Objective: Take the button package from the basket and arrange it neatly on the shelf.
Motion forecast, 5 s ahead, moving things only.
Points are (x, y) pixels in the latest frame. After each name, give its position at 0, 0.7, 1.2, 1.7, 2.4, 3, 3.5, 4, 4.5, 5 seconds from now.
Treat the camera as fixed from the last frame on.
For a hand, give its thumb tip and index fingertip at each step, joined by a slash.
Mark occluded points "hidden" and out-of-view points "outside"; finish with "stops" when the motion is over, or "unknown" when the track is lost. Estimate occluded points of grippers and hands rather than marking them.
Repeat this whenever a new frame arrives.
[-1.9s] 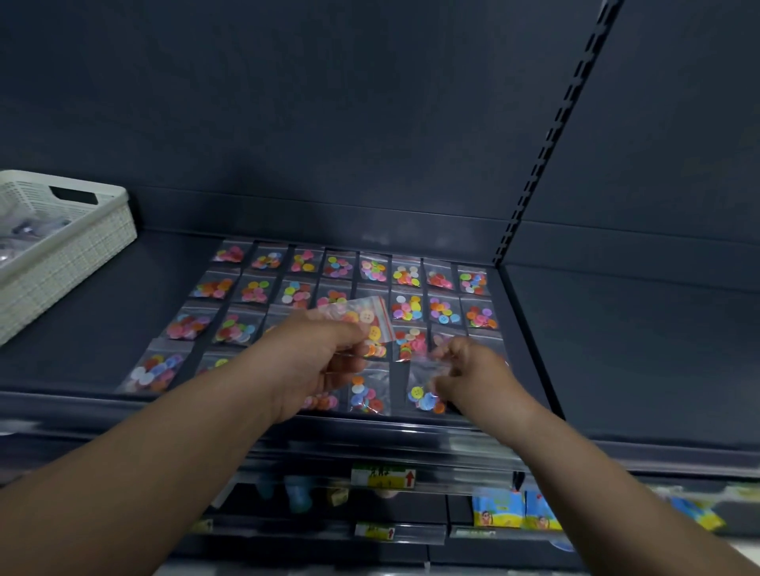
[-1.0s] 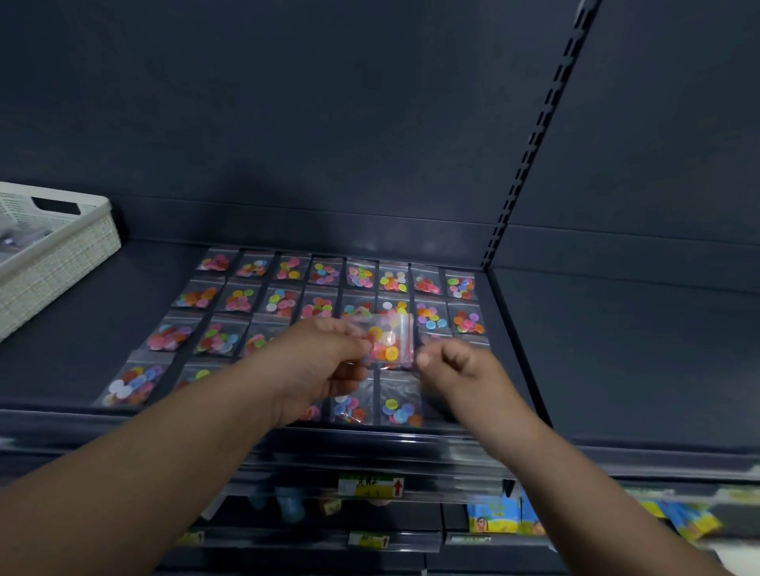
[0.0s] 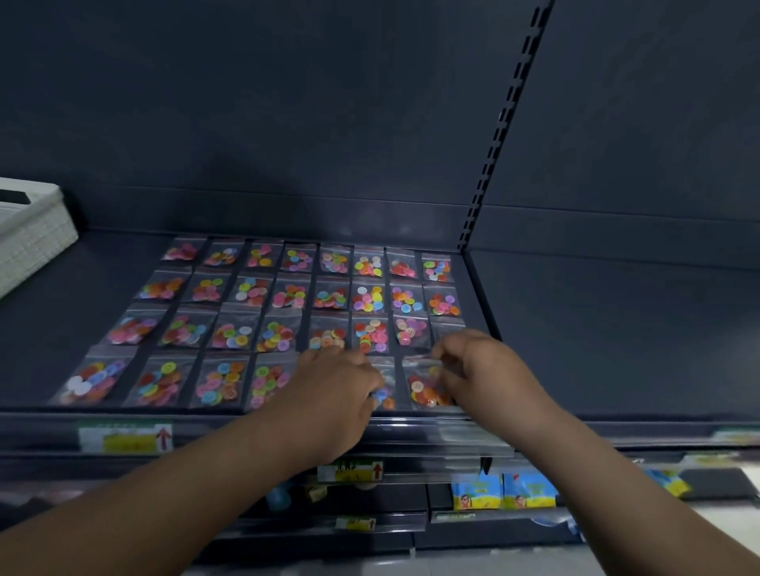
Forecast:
white plastic basket: (28, 232) (28, 232) (28, 232) (28, 232) (28, 232) outside outside outside (4, 280) (4, 280)
left hand: (383, 383)/(395, 370) (393, 371)/(385, 330) (387, 368)/(378, 322) (209, 310)/(202, 265) outside outside outside outside outside outside
right hand: (438, 368)/(434, 360) (422, 344)/(402, 316) (408, 340)/(391, 320) (299, 306)/(277, 281) outside outside outside outside outside (16, 188)/outside

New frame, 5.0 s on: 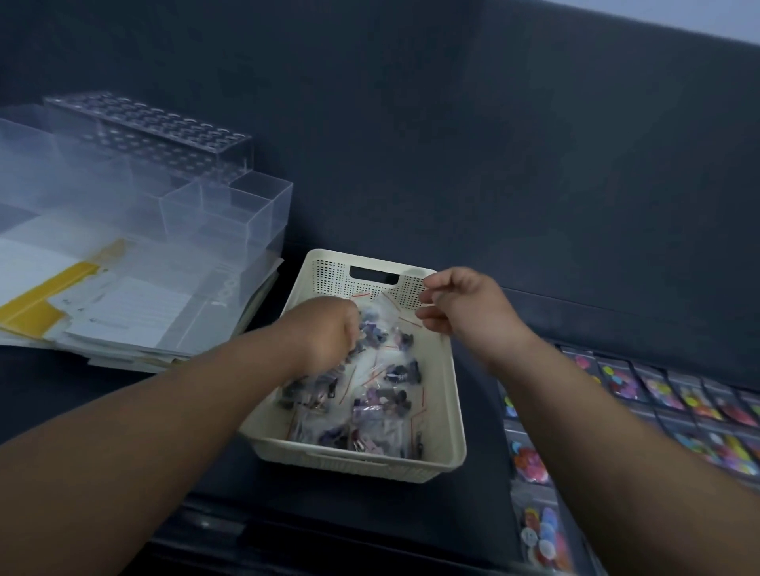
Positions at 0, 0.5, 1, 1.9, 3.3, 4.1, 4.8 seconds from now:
bag of multicolored buttons: hidden (382, 390) (382, 390) (444, 323) outside outside outside
left hand: (339, 336)/(352, 350) (375, 352)/(371, 344) (377, 344)/(389, 348) (441, 321)/(455, 324) outside outside outside
right hand: (436, 293)/(423, 286) (429, 294)/(425, 287) (419, 295)/(411, 289) (446, 310)/(444, 306) outside outside outside

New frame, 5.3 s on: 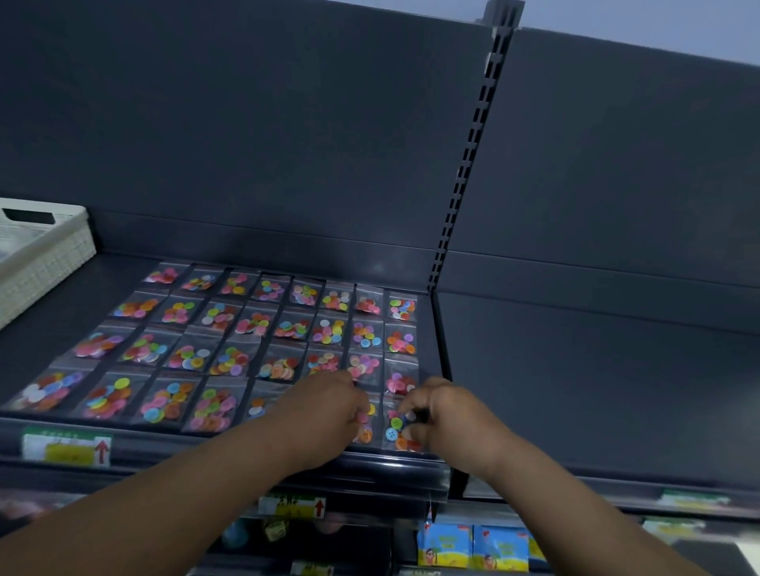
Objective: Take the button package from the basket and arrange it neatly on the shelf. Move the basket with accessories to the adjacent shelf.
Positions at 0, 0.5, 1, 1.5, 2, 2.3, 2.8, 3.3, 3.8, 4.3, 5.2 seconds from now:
white plastic basket: (36, 252) (36, 252) (36, 252) (36, 252) (36, 252) outside outside outside (357, 325) (626, 364) outside
left hand: (367, 411)/(371, 407) (370, 390)/(368, 375) (368, 395)/(365, 381) (283, 332)/(277, 292) outside outside outside outside (243, 296)/(241, 312) (561, 329)/(556, 343) outside
right hand: (405, 426)/(396, 414) (426, 387)/(396, 379) (433, 389)/(394, 378) (344, 331)/(331, 307) (47, 315)/(58, 278) outside/(12, 260) outside (43, 277)/(20, 259) (446, 387)/(418, 358) outside/(735, 413) outside

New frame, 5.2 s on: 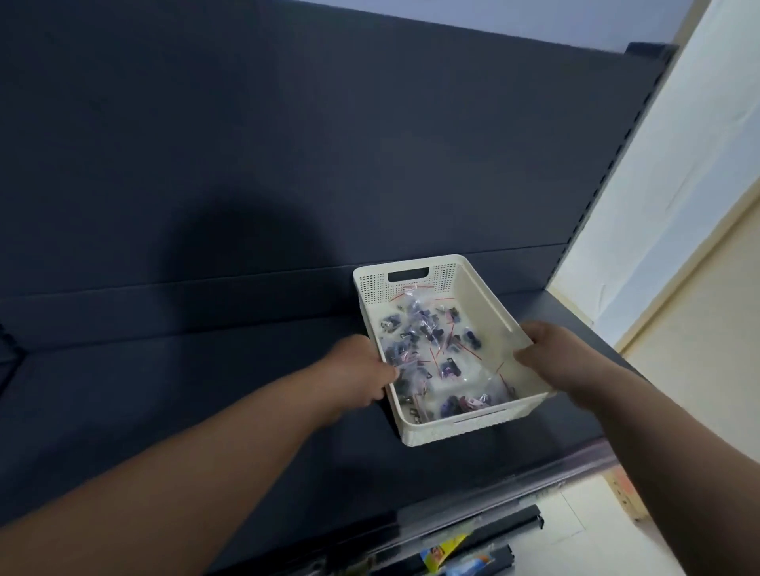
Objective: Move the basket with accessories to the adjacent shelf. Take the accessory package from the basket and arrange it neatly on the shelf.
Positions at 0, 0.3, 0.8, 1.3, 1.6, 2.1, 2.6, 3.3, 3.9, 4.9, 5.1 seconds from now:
small bag of dark accessories: hidden hidden hidden hidden (173, 367) (136, 374) (134, 370) (116, 363) (123, 355) (117, 353) (110, 352)
small bag of dark accessories: hidden hidden hidden (334, 282) (218, 313) (219, 376) hidden hidden (199, 356) (167, 350) (166, 349)
left hand: (392, 371)/(394, 375) (414, 347)/(409, 359) (370, 330)/(350, 318) (354, 330)/(338, 307) (177, 359)/(171, 361) (126, 385)/(134, 373) (129, 355)/(116, 345) (100, 334)/(97, 331) (142, 387)/(151, 348) (136, 400)/(137, 351) (129, 399)/(130, 349)
right hand: (525, 357)/(499, 348) (502, 327)/(497, 307) (422, 337)/(422, 334) (322, 298)/(328, 292) (203, 318)/(204, 331) (201, 342)/(228, 337) (134, 374)/(139, 366) (127, 350)/(124, 345) (192, 381)/(178, 353) (146, 395)/(163, 345) (139, 395)/(162, 344)

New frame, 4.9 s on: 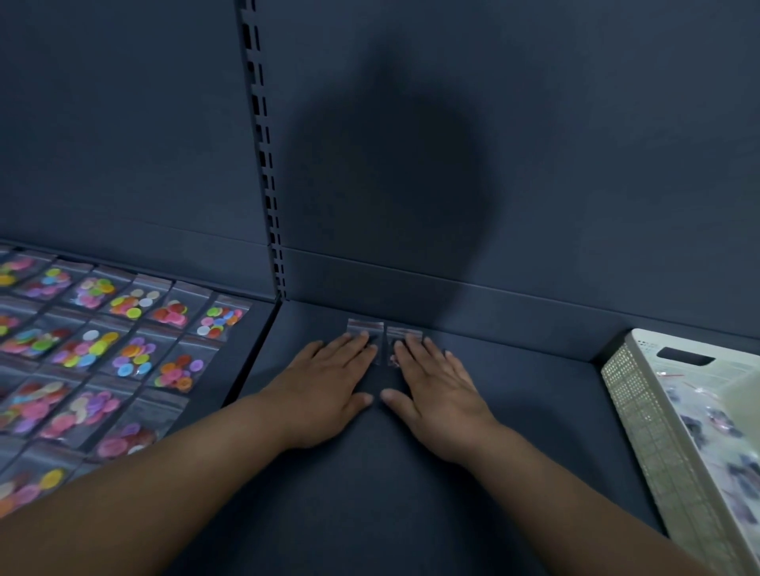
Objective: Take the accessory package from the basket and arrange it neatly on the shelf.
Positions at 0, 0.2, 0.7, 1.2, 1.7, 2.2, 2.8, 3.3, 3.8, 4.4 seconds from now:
small bag of dark accessories: hidden hidden hidden hidden hidden hidden (628, 406) (505, 423) (479, 395) (454, 367)
small bag of dark accessories: hidden hidden hidden hidden hidden hidden hidden (462, 349) (396, 354) (398, 346)
small bag of dark accessories: hidden hidden hidden hidden hidden hidden hidden (454, 361) (388, 366) (389, 360)
left hand: (377, 388)/(379, 335) (371, 385)/(373, 331) (373, 384)/(372, 331) (408, 354)/(406, 294) (596, 384)/(590, 333) (626, 406)/(610, 363) (642, 356)/(622, 343) (458, 339)/(465, 335) (391, 346)/(399, 337) (391, 337)/(400, 331)
right hand: (384, 386)/(398, 336) (377, 383)/(395, 333) (380, 381)/(398, 334) (432, 338)/(446, 288) (670, 420)/(670, 387) (730, 403)/(714, 407) (609, 366)/(616, 363) (497, 379)/(488, 354) (451, 393)/(443, 382) (469, 383)/(448, 371)

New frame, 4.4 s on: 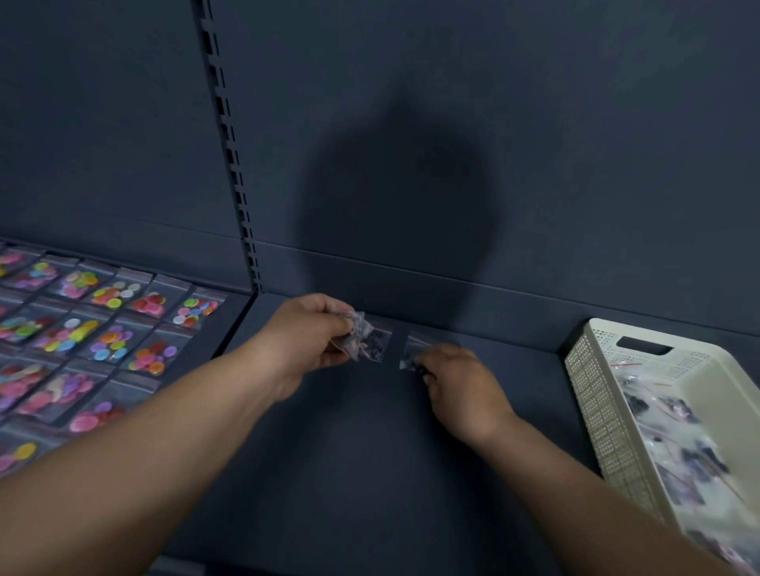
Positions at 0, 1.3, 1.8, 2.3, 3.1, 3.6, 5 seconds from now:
small bag of dark accessories: (355, 331) (387, 338) (436, 346) (444, 356) (450, 360) (446, 351) (456, 348)
small bag of dark accessories: (347, 344) (367, 345) (404, 357) (405, 376) (402, 376) (408, 391) (393, 358)
left hand: (350, 323)/(357, 317) (368, 330)/(382, 317) (405, 347)/(419, 336) (436, 352)/(436, 345) (434, 359)/(440, 363) (437, 372)/(436, 369) (395, 354)/(406, 340)
right hand: (430, 370)/(412, 359) (400, 340)/(389, 336) (444, 332)/(446, 343) (459, 335)/(453, 339) (437, 366)/(439, 350) (451, 347)/(454, 349) (434, 387)/(446, 347)

